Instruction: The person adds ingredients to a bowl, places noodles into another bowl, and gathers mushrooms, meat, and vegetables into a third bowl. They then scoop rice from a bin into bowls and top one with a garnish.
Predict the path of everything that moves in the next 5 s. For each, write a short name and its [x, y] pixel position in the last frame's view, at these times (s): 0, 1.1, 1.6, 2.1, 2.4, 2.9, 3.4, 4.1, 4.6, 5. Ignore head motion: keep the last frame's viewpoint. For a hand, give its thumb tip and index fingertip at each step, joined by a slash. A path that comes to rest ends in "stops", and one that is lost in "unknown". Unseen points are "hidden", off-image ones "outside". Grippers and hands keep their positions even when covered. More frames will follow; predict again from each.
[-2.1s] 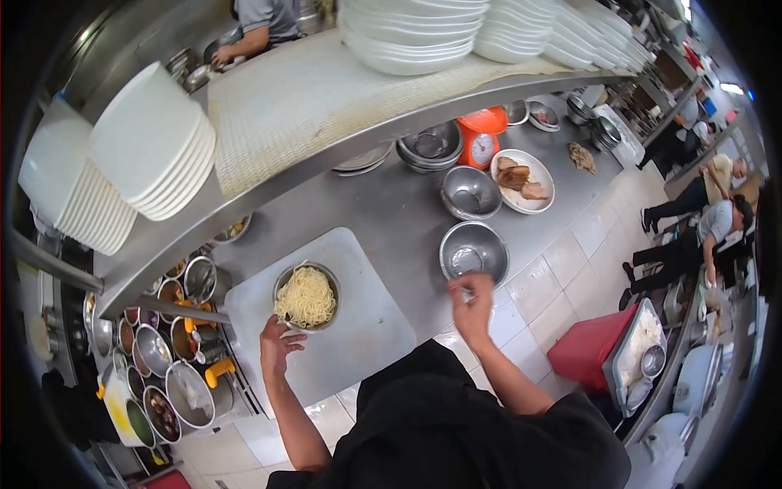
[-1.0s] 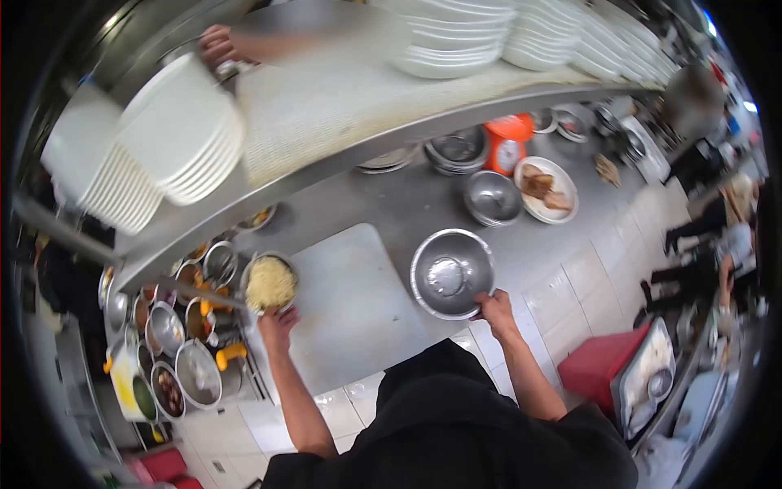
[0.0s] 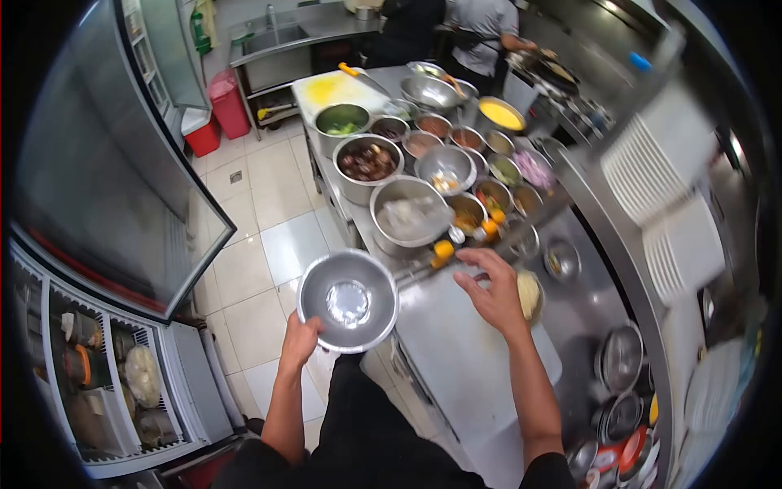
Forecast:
steel mixing bowl: [348, 301] [289, 233] [312, 216] [424, 248] [466, 272] [466, 235] [451, 168] [449, 215] [467, 332] [473, 350]
two dark mushrooms: hidden hidden [336, 167] [425, 252] [467, 273] [465, 236] [450, 170] [450, 218] [462, 332] [471, 350]
large steel colander: [430, 93] [430, 93] [430, 93] [430, 93] [430, 93] [431, 95] [424, 77] [422, 98] [439, 106] [443, 207]
pale cooked meat pieces: hidden hidden hidden [457, 93] [457, 93] [439, 95] [434, 78] [439, 110] [457, 119] [447, 235]
left hand: [317, 320]/[322, 311] [267, 251]/[272, 247] [284, 231]/[291, 230] [384, 242]/[389, 244] [435, 256]/[439, 261] [412, 93]/[405, 97] [400, 67]/[398, 68] [391, 75]/[391, 71] [406, 87]/[407, 84] [428, 143]/[439, 147]
right hand: [461, 272]/[465, 250] [375, 176]/[367, 170] [330, 172]/[331, 160] [473, 236]/[490, 222] [484, 303]/[484, 300] [475, 260]/[474, 258] [465, 187]/[461, 190] [462, 244]/[462, 245] [457, 357]/[457, 355] [466, 380]/[463, 382]

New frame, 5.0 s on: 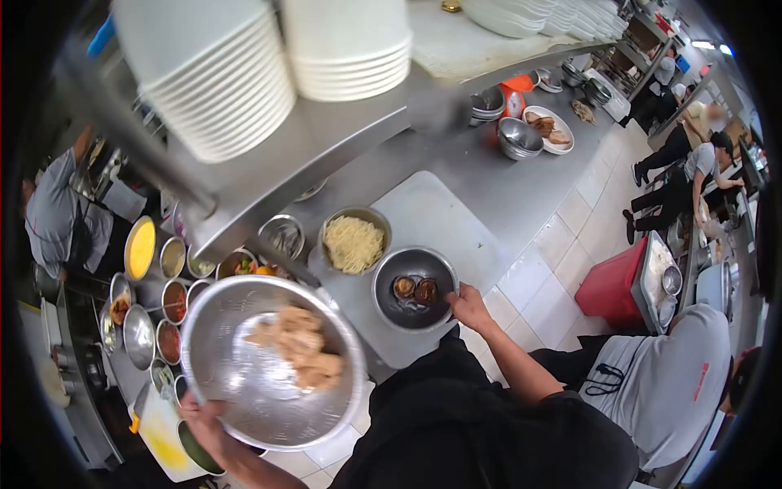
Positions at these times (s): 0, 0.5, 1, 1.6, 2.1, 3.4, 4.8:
steel mixing bowl: [415, 290] [539, 203] [551, 172] [471, 237] [420, 260] [559, 232] [575, 192]
two dark mushrooms: [414, 290] [541, 206] [553, 177] [466, 243] [416, 261] [560, 230] hidden
large steel colander: [274, 362] [493, 115] [538, 90] [199, 382] [128, 338] hidden hidden
pale cooked meat pieces: [299, 346] [492, 115] [514, 137] stops
left hand: [216, 404]/[212, 387] [486, 114]/[485, 110] [540, 105]/[542, 105] [196, 439]/[188, 428] [134, 366]/[140, 362] [556, 235]/[554, 237] [575, 197]/[572, 199]
right hand: [448, 293]/[448, 292] [561, 214]/[555, 216] [571, 175]/[567, 183] [498, 238]/[493, 236] [458, 264]/[454, 259] [572, 175]/[575, 168] [581, 185]/[579, 178]

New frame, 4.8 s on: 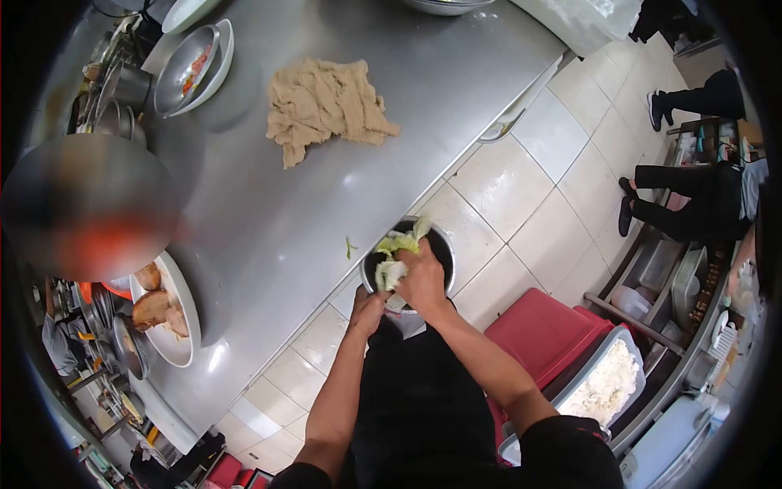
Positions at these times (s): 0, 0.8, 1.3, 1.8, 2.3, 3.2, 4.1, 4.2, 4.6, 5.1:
steel mixing bowl: [408, 263] [363, 324] [347, 327] [356, 313] [447, 286] [676, 102] [656, 14] [657, 13] [659, 6] [663, 4]
handful of cabbage leaves: [398, 253] [358, 319] [347, 327] [358, 315] [439, 263] [667, 80] [648, 4] [650, 4] outside outside
handful of carrot strips: hidden hidden hidden hidden [441, 290] [697, 82] [654, 11] [655, 10] [658, 4] [662, 3]
left hand: [389, 289]/[394, 282] [344, 341]/[352, 333] [328, 343]/[335, 335] [335, 332]/[340, 324] [418, 310]/[419, 299] [668, 99]/[661, 99] [661, 15]/[652, 14] [663, 15]/[654, 14] [666, 11]/[659, 12] [670, 12]/[666, 14]
right hand: [399, 271]/[398, 250] [322, 264]/[323, 252] [320, 250]/[319, 237] [324, 239]/[324, 227] [451, 309]/[439, 291] [703, 92]/[701, 81] unknown

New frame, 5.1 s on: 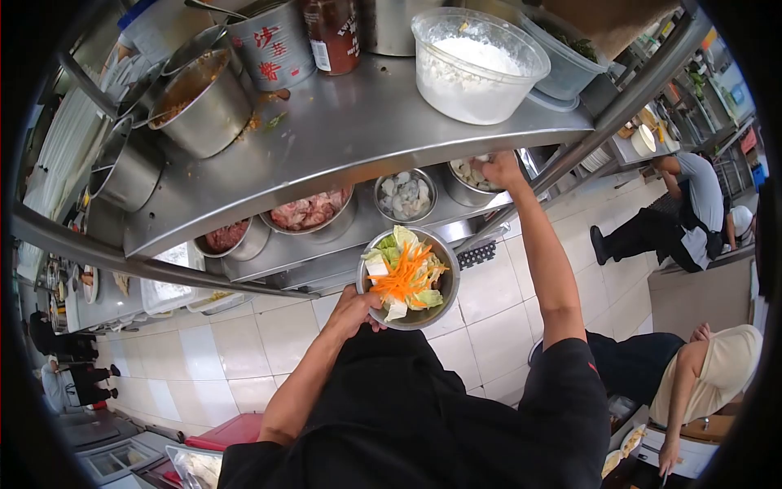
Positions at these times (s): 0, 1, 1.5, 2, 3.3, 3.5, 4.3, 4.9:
steel mixing bowl: [408, 278] [366, 279] [337, 293] [332, 289] [226, 340] [195, 357] [145, 380] [129, 364]
handful of cabbage leaves: [403, 265] [354, 267] [322, 285] [317, 279] [206, 328] [177, 349] [139, 384] [124, 367]
handful of carrot strips: [402, 276] [360, 279] [327, 292] [324, 287] [226, 353] [198, 371] [150, 390] [131, 372]
round white food slices: [486, 165] [368, 283] [338, 300] [331, 296] [231, 349] [200, 366] [148, 386] [131, 369]
pale food strips: hidden hidden hidden hidden [204, 338] [186, 354] [141, 375] [126, 360]
left hand: [377, 299]/[384, 296] [344, 302]/[349, 299] [319, 324]/[328, 318] [314, 319]/[319, 314] [229, 367]/[235, 360] [201, 383]/[208, 376] [150, 395]/[153, 391] [131, 378]/[135, 374]
right hand: [477, 153]/[476, 141] [373, 236]/[365, 223] [449, 115]/[451, 111] [468, 107]/[470, 104] [212, 332]/[197, 329] [183, 356]/[171, 355] [131, 325]/[131, 324] [158, 314]/[158, 309]

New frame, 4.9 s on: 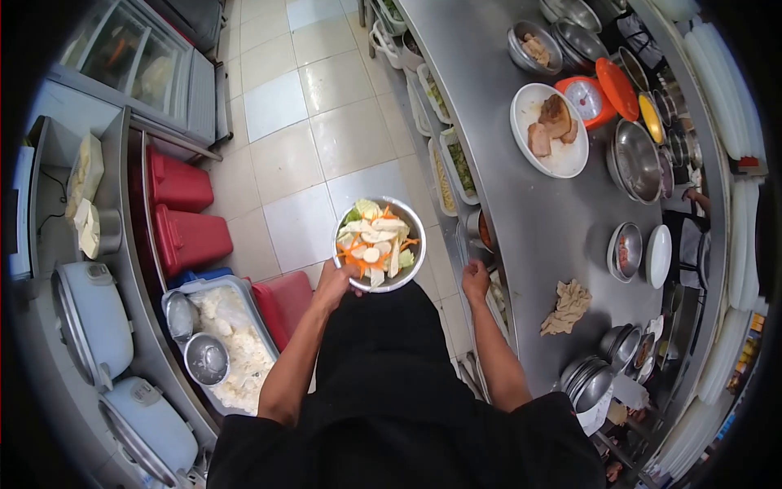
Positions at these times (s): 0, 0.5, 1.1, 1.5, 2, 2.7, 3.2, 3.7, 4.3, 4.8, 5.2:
steel mixing bowl: [379, 244] [388, 225] [368, 203] [395, 86] [362, 9] outside outside outside outside outside outside
handful of cabbage leaves: [362, 214] [376, 192] [357, 167] [389, 53] outside outside outside outside outside outside outside
handful of carrot strips: [364, 254] [370, 235] [352, 211] [377, 95] [352, 7] outside outside outside outside outside outside
round white food slices: [371, 254] [380, 233] [359, 211] [384, 92] [348, 11] outside outside outside outside outside outside
pale food strips: [384, 230] [393, 212] [376, 189] [404, 75] [368, 3] outside outside outside outside outside outside
left hand: [356, 267]/[361, 261] [364, 245]/[368, 244] [341, 222]/[348, 219] [364, 97]/[371, 100] [340, 13]/[348, 15] outside outside outside outside outside outside
right hand: [464, 264]/[470, 259] [446, 277]/[451, 272] [439, 252]/[442, 248] [445, 186]/[445, 186] [476, 25]/[482, 22] [475, 29]/[478, 31] outside outside outside outside outside

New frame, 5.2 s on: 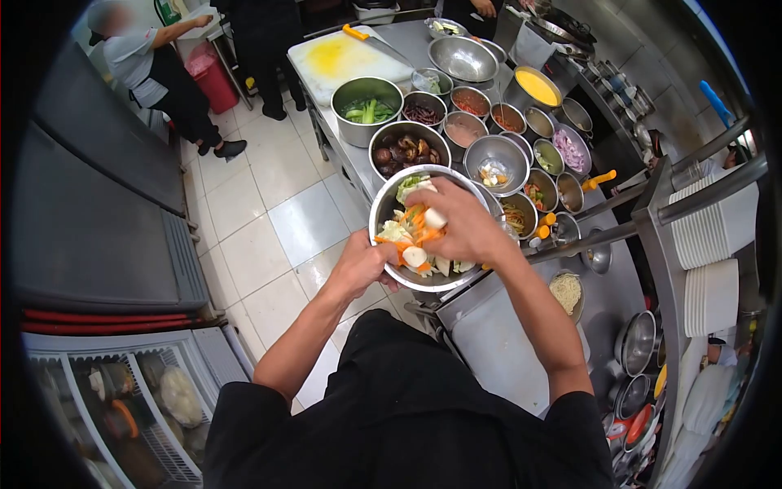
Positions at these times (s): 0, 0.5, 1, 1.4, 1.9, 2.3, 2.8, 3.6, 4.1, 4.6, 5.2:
steel mixing bowl: [431, 229] [443, 257] [460, 251] [463, 266] [508, 325] [542, 374] [546, 374] [566, 362] [567, 363] [592, 353] [564, 360]
handful of cabbage leaves: [413, 188] [432, 220] [452, 208] [459, 230] [520, 294] [556, 352] [558, 357] [573, 345] [571, 346] [605, 334] [574, 343]
handful of carrot strips: [417, 233] [429, 265] [447, 257] [451, 267] [503, 321] [541, 371] [537, 379] [561, 365] [564, 367] [590, 354] [559, 361]
round white food slices: [414, 256] [429, 289] [446, 283] [447, 297] [488, 347] [524, 390] [532, 391] [553, 378] [553, 381] [573, 372] [548, 373]
pale food strips: [453, 263] [469, 268] [483, 272] [500, 310] [516, 351] [539, 395] [548, 384] [571, 373] [570, 377] [590, 370] [565, 377]
white shallow dish: hidden hidden hidden hidden hidden hidden hidden [672, 473] [641, 457] [583, 423] [555, 371]
left hand: [396, 254]/[404, 243] [412, 280]/[418, 270] [432, 270]/[436, 269] [431, 286]/[436, 279] [478, 332]/[484, 325] [523, 379]/[526, 369] [533, 388]/[531, 378] [553, 369]/[549, 368] [551, 370]/[548, 368] [575, 365]/[569, 361] [563, 283]/[558, 280]
right hand: [430, 239]/[414, 198] [442, 265]/[432, 228] [466, 255]/[457, 214] [469, 284]/[469, 227] [562, 323]/[565, 303] [588, 384]/[594, 378] [629, 456]/[628, 455] unknown

